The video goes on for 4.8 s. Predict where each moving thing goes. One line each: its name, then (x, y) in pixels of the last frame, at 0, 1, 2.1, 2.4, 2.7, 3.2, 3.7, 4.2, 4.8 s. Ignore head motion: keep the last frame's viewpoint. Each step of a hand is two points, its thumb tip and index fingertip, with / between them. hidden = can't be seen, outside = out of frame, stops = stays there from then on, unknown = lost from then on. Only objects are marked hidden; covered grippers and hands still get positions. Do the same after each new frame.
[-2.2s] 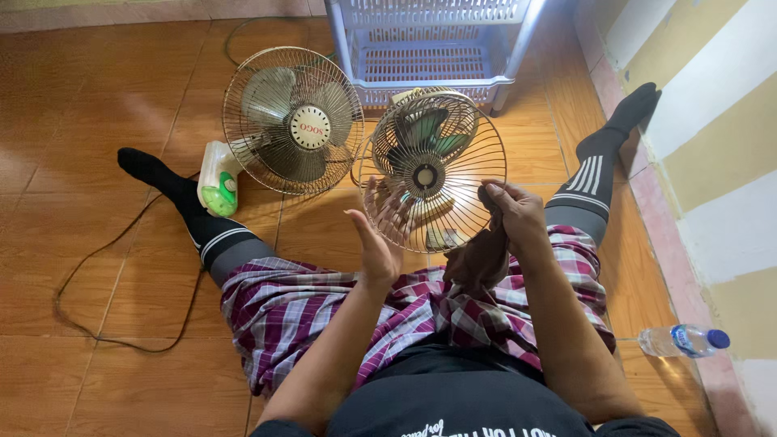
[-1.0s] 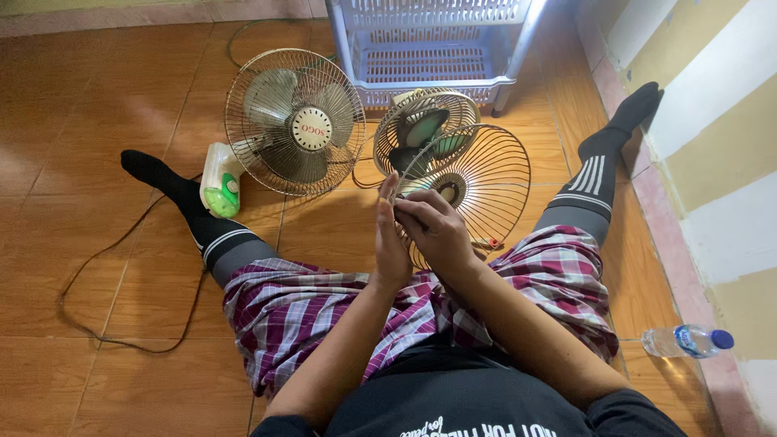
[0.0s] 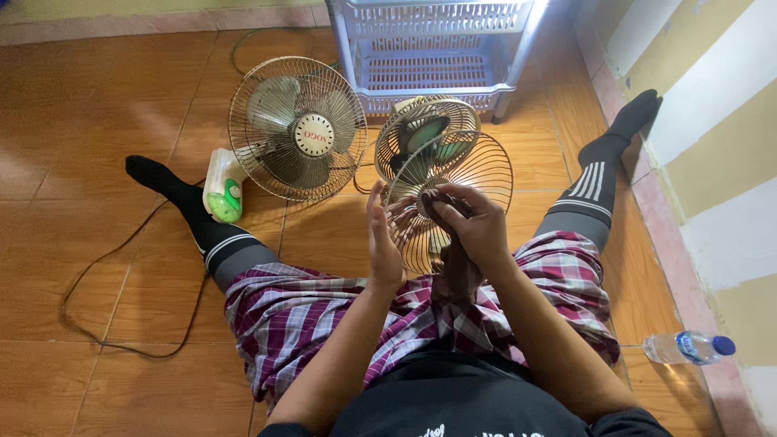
round wire fan guard: (444, 199) (445, 198) (440, 195) (440, 195) (441, 192) (439, 196) (423, 196) (431, 191) (422, 182)
dark brown cloth: (455, 255) (445, 283) (439, 281) (447, 268) (435, 287) (434, 281) (487, 260) (475, 262) (471, 265)
left hand: (371, 207)/(382, 180) (381, 211)/(385, 184) (373, 212)/(376, 181) (370, 212)/(377, 183) (370, 208)/(376, 181) (376, 210)/(378, 181) (345, 193)/(350, 175) (342, 199)/(358, 179) (367, 216)/(381, 195)
right hand: (439, 206)/(439, 189) (410, 221)/(408, 206) (410, 219)/(409, 207) (422, 210)/(420, 199) (397, 243)/(392, 231) (414, 222)/(413, 210) (496, 185)/(506, 169) (495, 197)/(489, 190) (500, 199)/(489, 194)

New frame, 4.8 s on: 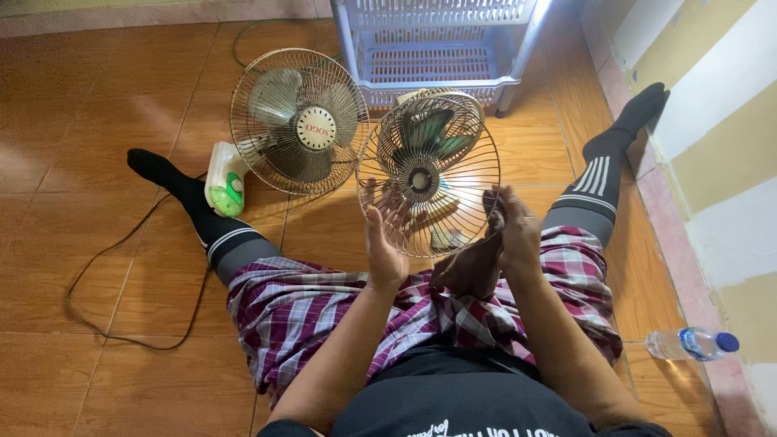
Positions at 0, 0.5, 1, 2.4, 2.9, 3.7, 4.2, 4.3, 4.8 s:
round wire fan guard: (425, 177) (459, 195) (457, 194) (453, 195) stops
dark brown cloth: (475, 261) (474, 253) (465, 278) (463, 255) (453, 279) (449, 284) (452, 262) (448, 259) (446, 282)
left hand: (370, 212)/(384, 191) (396, 220)/(404, 185) (398, 220)/(407, 189) (393, 219)/(405, 192) (391, 221)/(401, 194) (388, 225)/(403, 196) (390, 219)/(405, 196) stops
right hand: (504, 195)/(493, 189) (449, 192)/(452, 173) (423, 202)/(422, 188) (437, 192)/(430, 185) (409, 208)/(409, 195) (401, 217)/(400, 203) (424, 209)/(420, 197) (423, 214)/(419, 201) (414, 224)/(414, 210)

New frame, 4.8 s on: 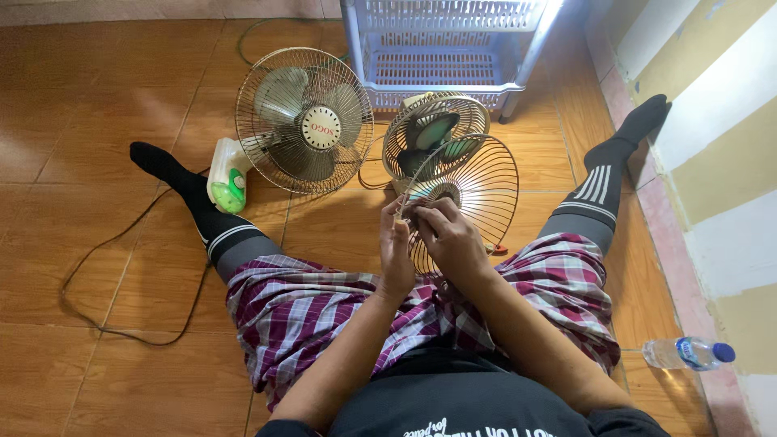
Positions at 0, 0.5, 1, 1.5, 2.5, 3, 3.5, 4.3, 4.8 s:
round wire fan guard: (452, 199) (446, 191) (454, 190) (446, 193) (430, 173) (437, 166) (452, 160) (442, 158) (436, 162)
dark brown cloth: (447, 284) (467, 260) (436, 276) (450, 285) (441, 279) (438, 268) (446, 259) (459, 243) (438, 265)
left hand: (398, 223)/(408, 198) (373, 207)/(399, 184) (380, 213)/(393, 180) (383, 211)/(387, 181) (377, 220)/(375, 174) (381, 206)/(381, 161) (388, 189)/(396, 150) (380, 192)/(384, 155) (384, 201)/(383, 159)
right hand: (416, 225)/(417, 211) (463, 201)/(457, 188) (402, 233)/(398, 222) (417, 218)/(417, 204) (407, 214)/(408, 197) (407, 214)/(408, 203) (446, 202)/(438, 185) (449, 171)/(450, 157) (407, 207)/(410, 199)

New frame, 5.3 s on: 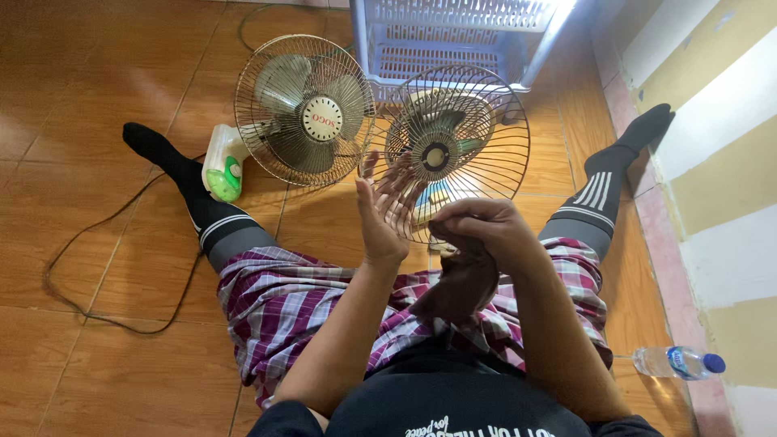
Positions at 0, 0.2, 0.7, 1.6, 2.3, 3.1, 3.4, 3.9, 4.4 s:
round wire fan guard: (441, 155) (433, 155) (439, 160) (445, 170) (440, 200) (436, 178) (451, 197) (459, 200) (456, 202)
dark brown cloth: (461, 274) (483, 269) (456, 258) (433, 278) (506, 252) (511, 251) (477, 260) (473, 242) (459, 277)
left hand: (354, 181)/(373, 155) (341, 182)/(368, 157) (360, 189)/(377, 156) (372, 187)/(392, 159) (375, 173)/(400, 167) (367, 189)/(387, 168) (373, 189)/(406, 177) (389, 195)/(405, 183) (387, 199)/(409, 186)
right hand: (449, 222)/(438, 215) (486, 205)/(478, 194) (453, 203)/(450, 186) (420, 221)/(412, 211) (504, 171)/(517, 177) (526, 169)/(536, 161) (451, 182)/(454, 164) (409, 179)/(418, 169) (413, 190)/(417, 181)

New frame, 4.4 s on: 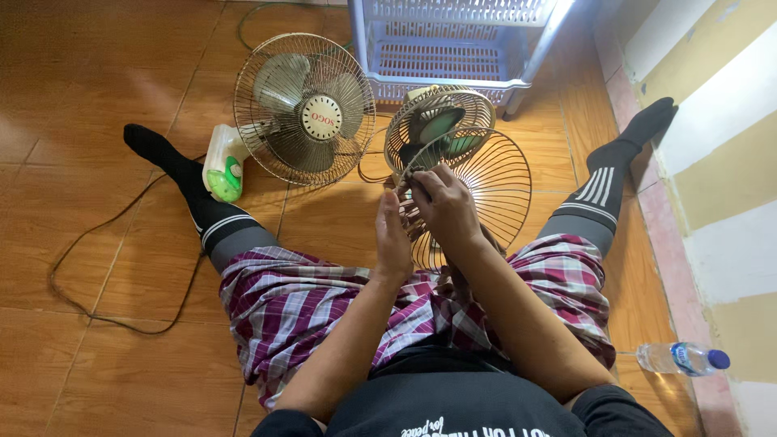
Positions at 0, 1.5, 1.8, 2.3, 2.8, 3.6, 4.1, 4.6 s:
left hand: (387, 195)/(409, 182) (389, 200)/(416, 190) (388, 194)/(408, 190) (388, 196)/(401, 187) (384, 191)/(398, 177) (382, 191)/(385, 172) (384, 195)/(386, 172) (382, 189)/(380, 171)
right hand: (413, 187)/(416, 177) (436, 199)/(436, 189) (425, 201)/(424, 187) (417, 202)/(418, 189) (432, 200)/(430, 187) (445, 197)/(442, 185) (417, 211)/(416, 197) (430, 210)/(426, 195)

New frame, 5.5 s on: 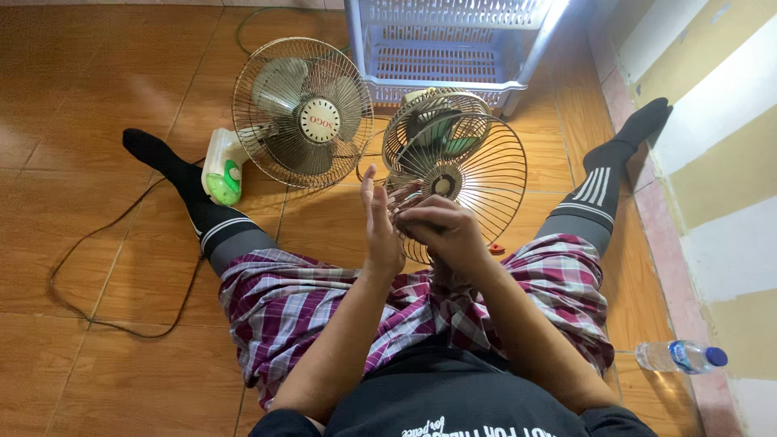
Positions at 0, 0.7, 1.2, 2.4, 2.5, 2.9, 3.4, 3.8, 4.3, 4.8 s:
round wire fan guard: (449, 185) (446, 190) (429, 185) (448, 189) (458, 192) (463, 195) (452, 192) stops
dark brown cloth: (444, 269) (447, 273) (483, 249) (471, 254) (463, 261) (458, 281) (457, 253) (447, 278) (455, 261) (442, 279)
left hand: (373, 186)/(374, 165) (378, 192)/(379, 171) (354, 178)/(353, 159) (377, 201)/(397, 179) (385, 206)/(407, 184) (392, 209)/(415, 198) (383, 203)/(405, 193) (384, 208)/(397, 194) (382, 200)/(393, 186) (383, 203)/(391, 183)
right hand: (409, 230)/(404, 216) (422, 214)/(420, 201) (498, 179)/(497, 169) (452, 196)/(451, 182) (429, 202)/(429, 187) (417, 203)/(418, 189) (451, 195)/(446, 189) (415, 211)/(416, 198) (442, 195)/(433, 186) (413, 217)/(411, 206)

